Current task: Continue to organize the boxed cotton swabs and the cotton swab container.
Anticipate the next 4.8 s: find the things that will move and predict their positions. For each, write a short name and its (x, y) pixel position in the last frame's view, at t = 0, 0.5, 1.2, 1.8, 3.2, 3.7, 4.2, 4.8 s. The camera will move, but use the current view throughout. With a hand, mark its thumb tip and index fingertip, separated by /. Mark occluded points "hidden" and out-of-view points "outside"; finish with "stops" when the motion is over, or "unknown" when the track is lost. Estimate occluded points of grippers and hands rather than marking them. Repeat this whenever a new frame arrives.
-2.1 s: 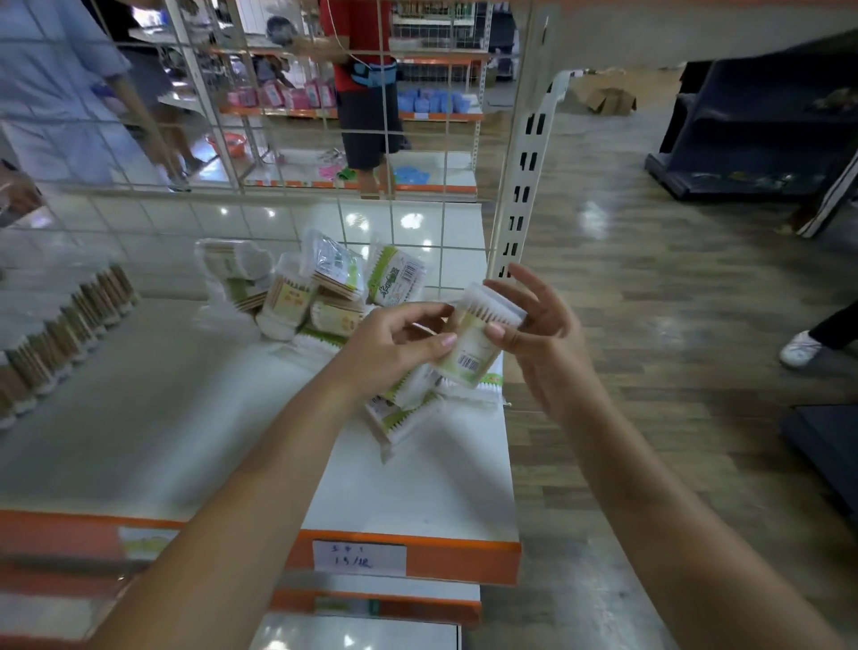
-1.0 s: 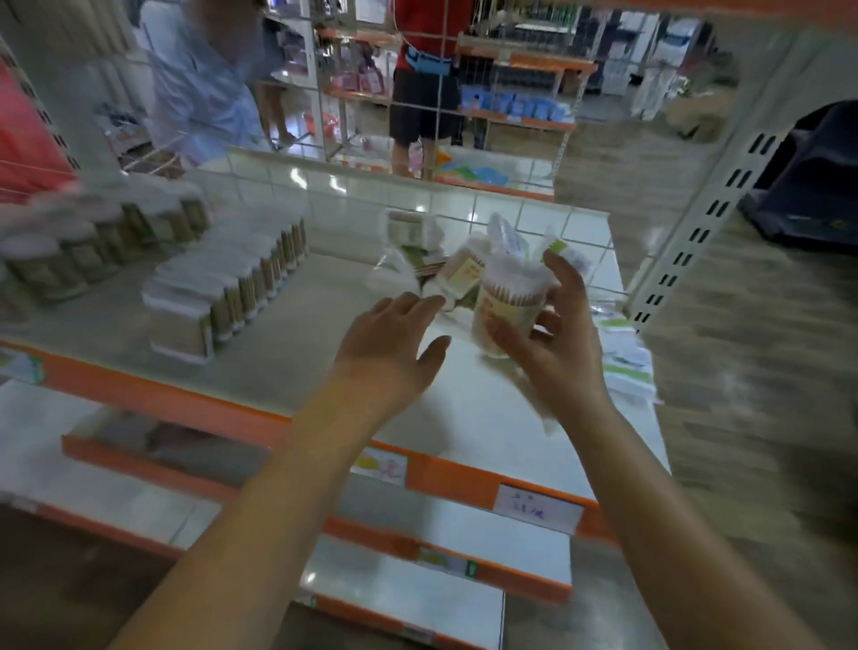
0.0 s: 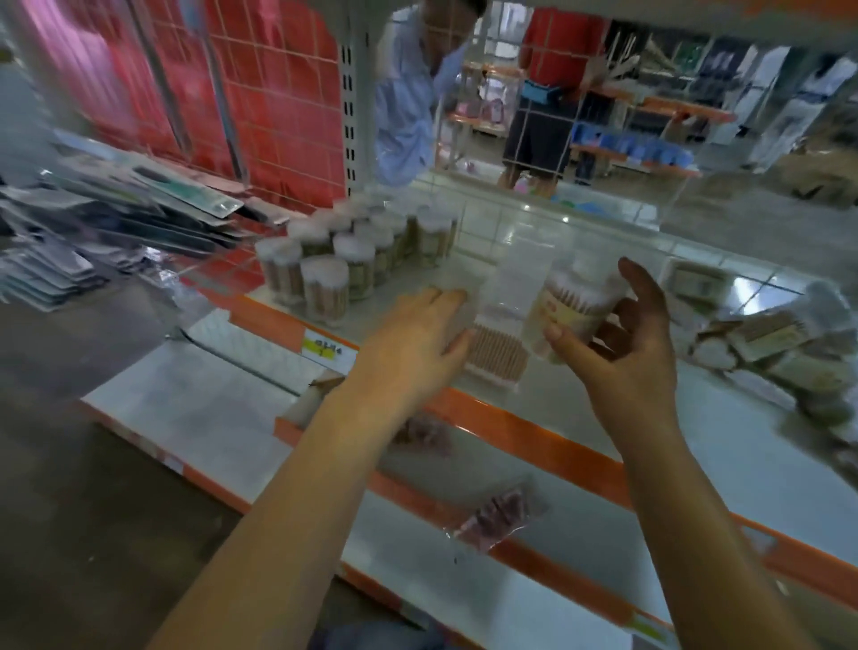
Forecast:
round clear cotton swab container: (568, 311) (443, 247) (413, 274) (423, 250) stops
left hand: (476, 329)/(464, 291) (368, 242)/(378, 221) (286, 211)/(296, 210) (266, 213)/(282, 201) (385, 258)/(417, 252) (652, 339)/(661, 310) (828, 417)/(815, 399) (776, 429)/(771, 417)
right hand: (548, 326)/(617, 254) (416, 275)/(474, 215) (395, 280)/(427, 262) (404, 257)/(433, 246) (426, 272)/(453, 266) (659, 357)/(683, 348) outside outside

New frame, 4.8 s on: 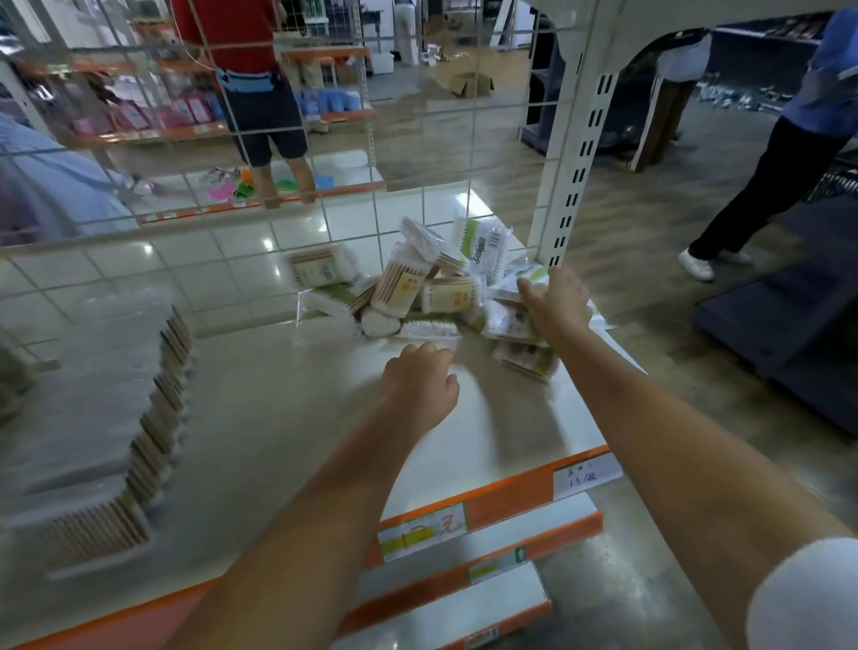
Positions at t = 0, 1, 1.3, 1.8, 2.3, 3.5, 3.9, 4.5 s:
green-and-white cotton swab pack: (520, 285) (534, 297) (523, 328) (461, 351) (405, 388) (334, 387) (263, 410) (223, 335)
left hand: (448, 368)/(446, 353) (452, 375)/(449, 354) (457, 359)/(459, 346) (444, 379)/(445, 345) (407, 338)/(406, 297) (356, 431)/(342, 394) (284, 488)/(277, 452) outside
right hand: (523, 277)/(545, 275) (551, 297)/(564, 275) (543, 335)/(555, 314) (478, 354)/(497, 342) (440, 390)/(435, 357) (352, 416)/(365, 384) (276, 442)/(299, 420) (236, 340)/(240, 325)

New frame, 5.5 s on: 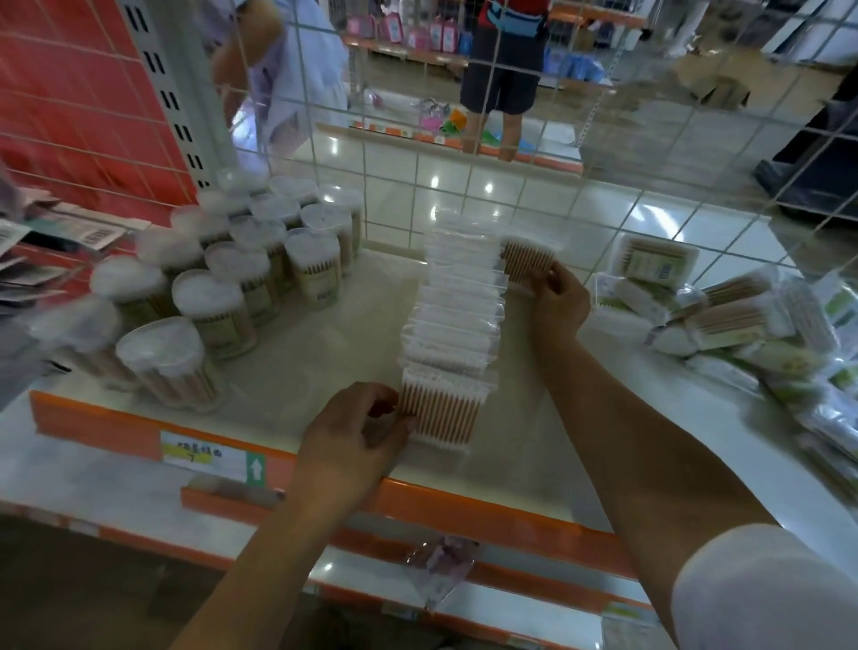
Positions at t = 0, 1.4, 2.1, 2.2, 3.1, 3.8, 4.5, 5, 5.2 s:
green-and-white cotton swab pack: (856, 424) (856, 424) (856, 424) (856, 424) (849, 415) (763, 429) (752, 491) (754, 412) (741, 414)
left hand: (414, 419)/(401, 403) (508, 457)/(515, 423) (774, 518)/(737, 490) (757, 507)/(737, 494) (719, 453)/(746, 474) (732, 466)/(742, 444) (783, 450)/(785, 393) (731, 450)/(719, 429) (709, 449)/(710, 433)
right hand: (539, 273)/(550, 259) (599, 423)/(606, 397) outside outside (857, 435)/outside (798, 438)/(797, 448) (763, 480)/(775, 459) (766, 432)/(786, 431) (762, 432)/(778, 426)

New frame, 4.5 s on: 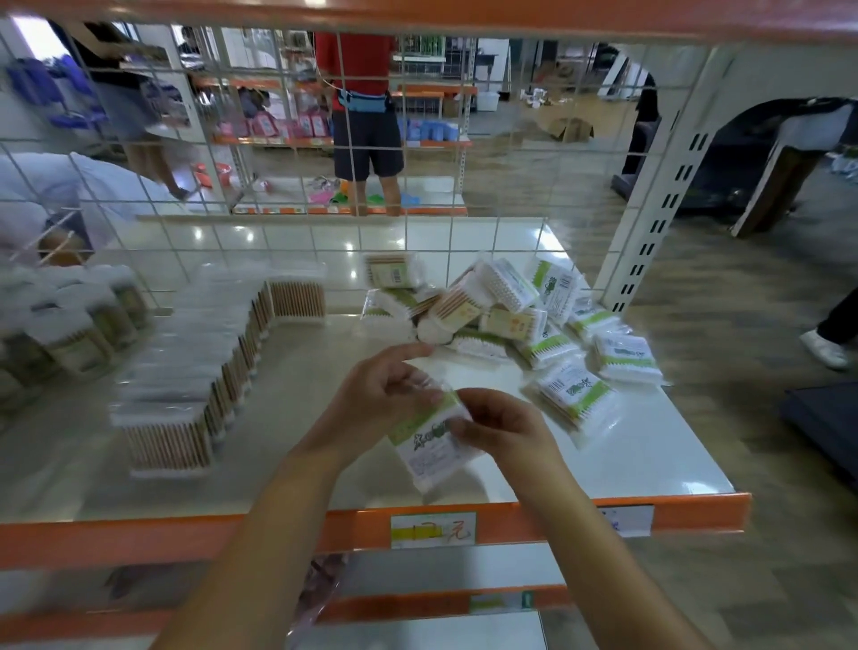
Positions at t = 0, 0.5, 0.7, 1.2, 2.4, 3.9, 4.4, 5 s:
green-and-white cotton swab pack: (433, 437) (446, 372) (442, 377) (442, 386) (302, 304) stops
left hand: (444, 395)/(438, 348) (426, 407)/(435, 394) (424, 413)/(430, 400) (439, 431)/(435, 398) (142, 432)/(157, 393) (167, 427)/(180, 387) (331, 450)/(328, 410) (496, 440)/(484, 399)
right hand: (451, 425)/(445, 404) (463, 386)/(466, 380) (462, 387)/(462, 378) (452, 384)/(440, 394) (312, 309)/(316, 295) (254, 366)/(254, 316) (338, 436)/(342, 375) (552, 401)/(545, 392)

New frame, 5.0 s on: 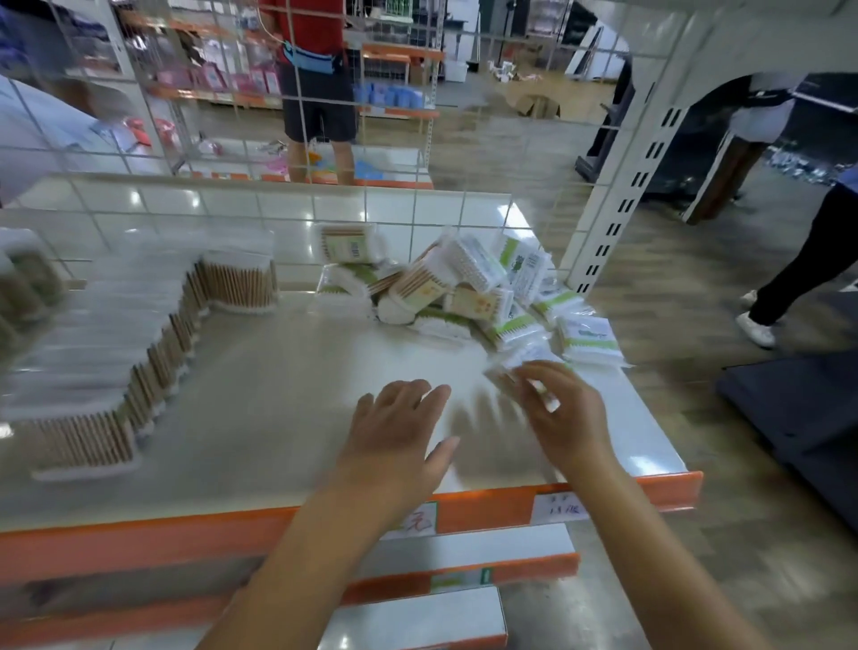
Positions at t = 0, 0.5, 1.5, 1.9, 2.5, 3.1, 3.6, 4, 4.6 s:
green-and-white cotton swab pack: (526, 369) (533, 366) (521, 395) (483, 372) (458, 372) (426, 414) (424, 424) (441, 390) (436, 397)
left hand: (459, 427)/(447, 383) (436, 416)/(432, 407) (434, 402)/(437, 377) (431, 382)/(434, 368) (433, 399)/(442, 370) (417, 366)/(417, 335) (425, 368)/(418, 335) (422, 403)/(421, 379) (434, 414)/(427, 390)
right hand: (517, 384)/(511, 375) (545, 368)/(554, 346) (523, 392)/(547, 370) (491, 366)/(502, 360) (480, 382)/(490, 352) (522, 349)/(495, 348) (441, 414)/(434, 395) (458, 393)/(472, 377) (455, 387)/(447, 380)

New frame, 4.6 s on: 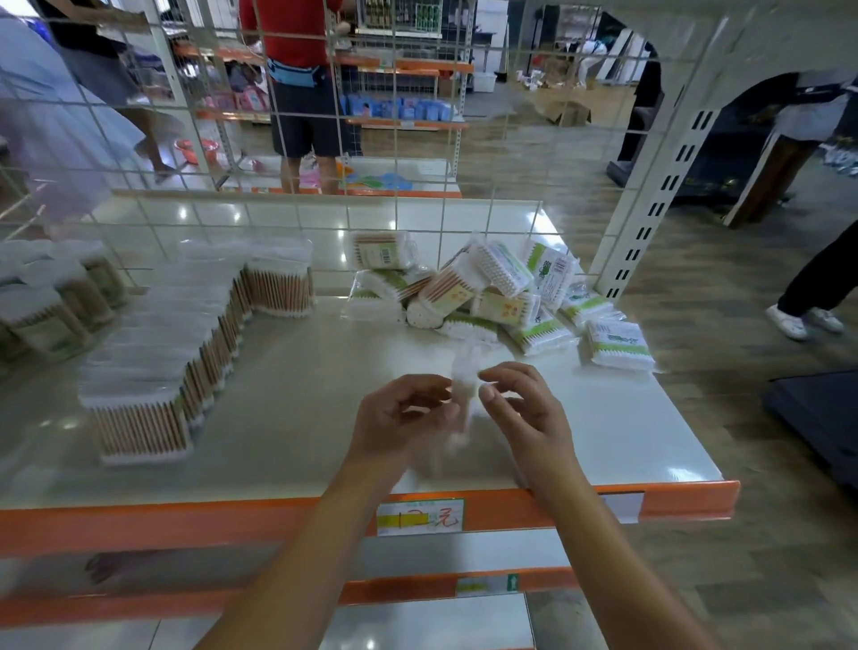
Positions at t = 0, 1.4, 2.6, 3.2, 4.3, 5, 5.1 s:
green-and-white cotton swab pack: (463, 395) (308, 323) (279, 293) stops
green-and-white cotton swab pack: (501, 265) (501, 265) (501, 265) (501, 265) (480, 270) (487, 311) (486, 325)
left hand: (461, 413)/(454, 389) (115, 403)/(152, 369) (134, 389)/(176, 345) (352, 386)/(364, 353) (457, 283)/(461, 242) (452, 331)/(450, 292) (455, 337)/(448, 306)
right hand: (481, 388)/(473, 380) (321, 325)/(315, 288) (286, 294)/(279, 266) (397, 412)/(394, 366) (480, 294)/(500, 248) (513, 335)/(509, 298) (510, 347)/(505, 314)

